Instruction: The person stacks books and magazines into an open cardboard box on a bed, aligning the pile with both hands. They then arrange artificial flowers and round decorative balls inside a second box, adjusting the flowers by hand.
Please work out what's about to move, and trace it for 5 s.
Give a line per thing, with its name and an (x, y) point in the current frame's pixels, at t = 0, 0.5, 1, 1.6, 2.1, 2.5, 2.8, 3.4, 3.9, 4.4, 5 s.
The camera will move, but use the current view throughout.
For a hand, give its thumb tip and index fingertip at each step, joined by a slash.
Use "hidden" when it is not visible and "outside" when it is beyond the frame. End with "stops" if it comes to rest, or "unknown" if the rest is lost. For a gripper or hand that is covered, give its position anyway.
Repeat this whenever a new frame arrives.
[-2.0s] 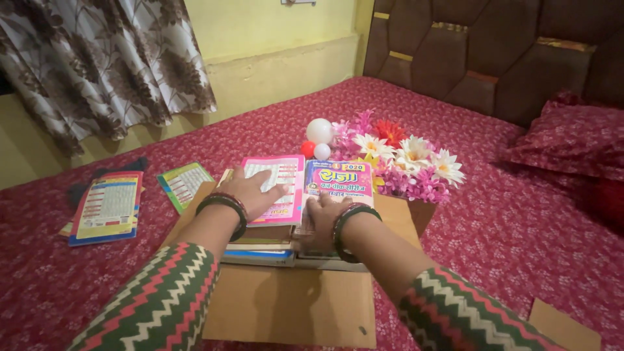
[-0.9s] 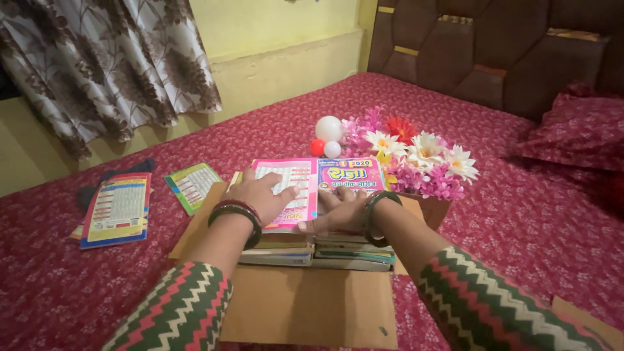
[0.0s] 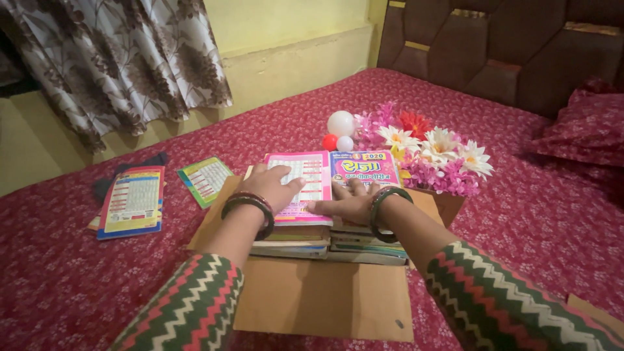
red, yellow and blue guidebook: (133, 201) (133, 201) (133, 201) (133, 201) (133, 201) (125, 198) (120, 192) (124, 187) (133, 190) (138, 192) (191, 233)
orange-yellow guidebook: (94, 223) (94, 223) (94, 223) (94, 223) (94, 223) (94, 223) (94, 220) (93, 212) (93, 206) (99, 205) (153, 242)
left hand: (304, 182)/(287, 168) (187, 270)/(189, 264) (185, 280)/(189, 274) (158, 259)/(143, 263) (138, 224)/(147, 230) (118, 219)/(127, 224) (103, 220)/(93, 223) (126, 213)/(114, 209) (114, 213)/(113, 211) (122, 216)/(121, 215) (194, 261)/(198, 262)
right hand: (313, 212)/(333, 182) (317, 209)/(339, 179) (324, 208)/(344, 179) (252, 201)/(262, 156) (256, 209)/(268, 174) (257, 210)/(270, 176) (257, 208)/(271, 176) (251, 210)/(265, 174) stops

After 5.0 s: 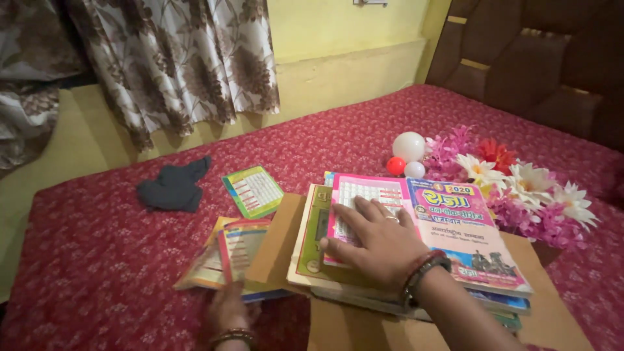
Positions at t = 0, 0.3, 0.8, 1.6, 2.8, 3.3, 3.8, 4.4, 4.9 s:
green guidebook: (253, 191) (253, 191) (253, 191) (248, 188) (377, 239) (406, 246) (396, 234) (471, 245) (476, 242)
red, yellow and blue guidebook: (246, 255) (255, 278) (263, 306) stops
orange-yellow guidebook: (207, 261) (219, 283) (236, 293) stops
left hand: (238, 281)/(241, 281) (262, 296)/(261, 302) (259, 239)/(243, 233) (243, 206)/(234, 205) (382, 307)/(382, 259) (381, 300)/(384, 283) (347, 263)/(340, 246) (427, 276)/(404, 246) (441, 282)/(423, 253)
right hand: (327, 246)/(339, 203) (329, 245)/(340, 205) (329, 249)/(339, 204) (322, 241)/(339, 198) (427, 241)/(419, 218) (489, 264)/(488, 232) (468, 302)/(464, 265) (525, 279)/(508, 250) (510, 277)/(507, 254)

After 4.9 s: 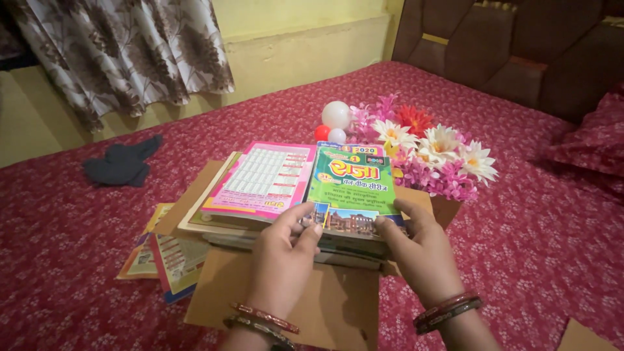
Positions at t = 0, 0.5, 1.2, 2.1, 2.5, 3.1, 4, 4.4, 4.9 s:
left hand: (319, 227)/(312, 205) (352, 243)/(342, 192) (338, 234)/(336, 207) (353, 241)/(333, 219) (346, 222)/(341, 213) (351, 223)/(342, 212) (356, 225)/(343, 211) (355, 225)/(342, 211) (347, 224)/(341, 216)
right hand: (381, 219)/(390, 203) (366, 235)/(398, 194) (390, 215)/(398, 192) (386, 213)/(376, 212) (401, 198)/(383, 218) (376, 222)/(375, 208) (387, 223)/(381, 224) (382, 219)/(371, 220) (387, 219)/(376, 223)

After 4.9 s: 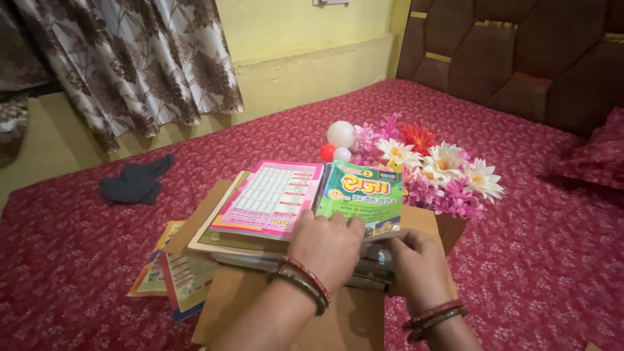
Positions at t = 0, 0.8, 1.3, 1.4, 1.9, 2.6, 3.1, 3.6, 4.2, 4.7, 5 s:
left hand: (353, 243)/(347, 235) (355, 249)/(353, 241) (355, 251)/(350, 253) (355, 248)/(349, 249) (364, 228)/(359, 223) (345, 240)/(356, 229) (359, 228)/(357, 224) (357, 239)/(354, 237) (348, 247)/(346, 243) (346, 256)/(346, 250) (344, 250)/(345, 247)
right hand: (393, 238)/(381, 242) (395, 244)/(386, 241) (415, 229)/(405, 232) (412, 230)/(402, 231) (396, 235)/(401, 222) (401, 226)/(397, 221) (398, 234)/(396, 225) (349, 284)/(364, 234) (343, 281)/(357, 237) (360, 263)/(410, 223) (369, 255)/(406, 226)

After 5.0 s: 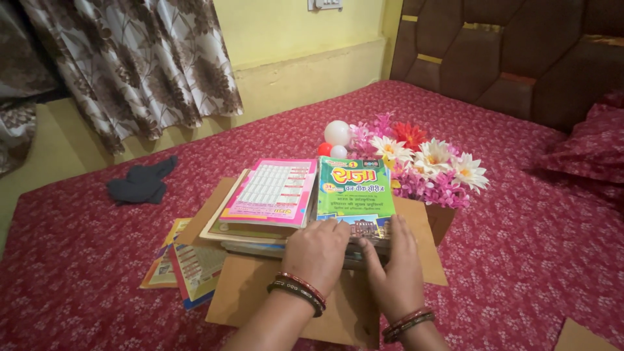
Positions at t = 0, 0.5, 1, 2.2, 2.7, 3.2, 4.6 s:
left hand: (339, 238)/(340, 236) (337, 241)/(338, 235) (328, 236)/(330, 235) (312, 237)/(296, 195) (299, 197)/(281, 163) (217, 208)/(210, 190) (174, 281)/(138, 278)
right hand: (362, 242)/(396, 215) (368, 239)/(396, 216) (359, 250)/(374, 219) (349, 247)/(378, 216) (335, 253)/(365, 195) (336, 277)/(343, 219) (275, 327)/(269, 292)

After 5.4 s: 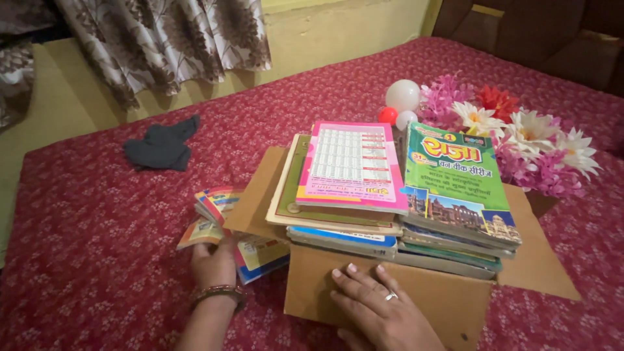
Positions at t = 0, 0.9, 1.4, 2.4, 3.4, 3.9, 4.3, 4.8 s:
red, yellow and blue guidebook: (244, 239) (562, 217) (585, 195) (539, 192) (497, 211) (436, 242) (428, 199) (404, 164)
orange-yellow guidebook: (205, 230) (488, 196) (545, 180) (370, 143) (440, 241) (372, 273) (465, 290) (428, 233)
left hand: (232, 236)/(221, 228) (485, 268)/(461, 227) (545, 201)/(504, 202) (316, 187)/(294, 177) (451, 325)/(472, 314) (422, 292)/(403, 261) (384, 240)/(376, 205) (330, 206)/(333, 176)
right hand: (345, 334)/(336, 294) outside/(555, 245) (486, 294)/(564, 197) (547, 244)/(545, 206) (552, 253)/(498, 234) (464, 269)/(432, 264) (503, 245)/(447, 239) (471, 249)/(456, 237)

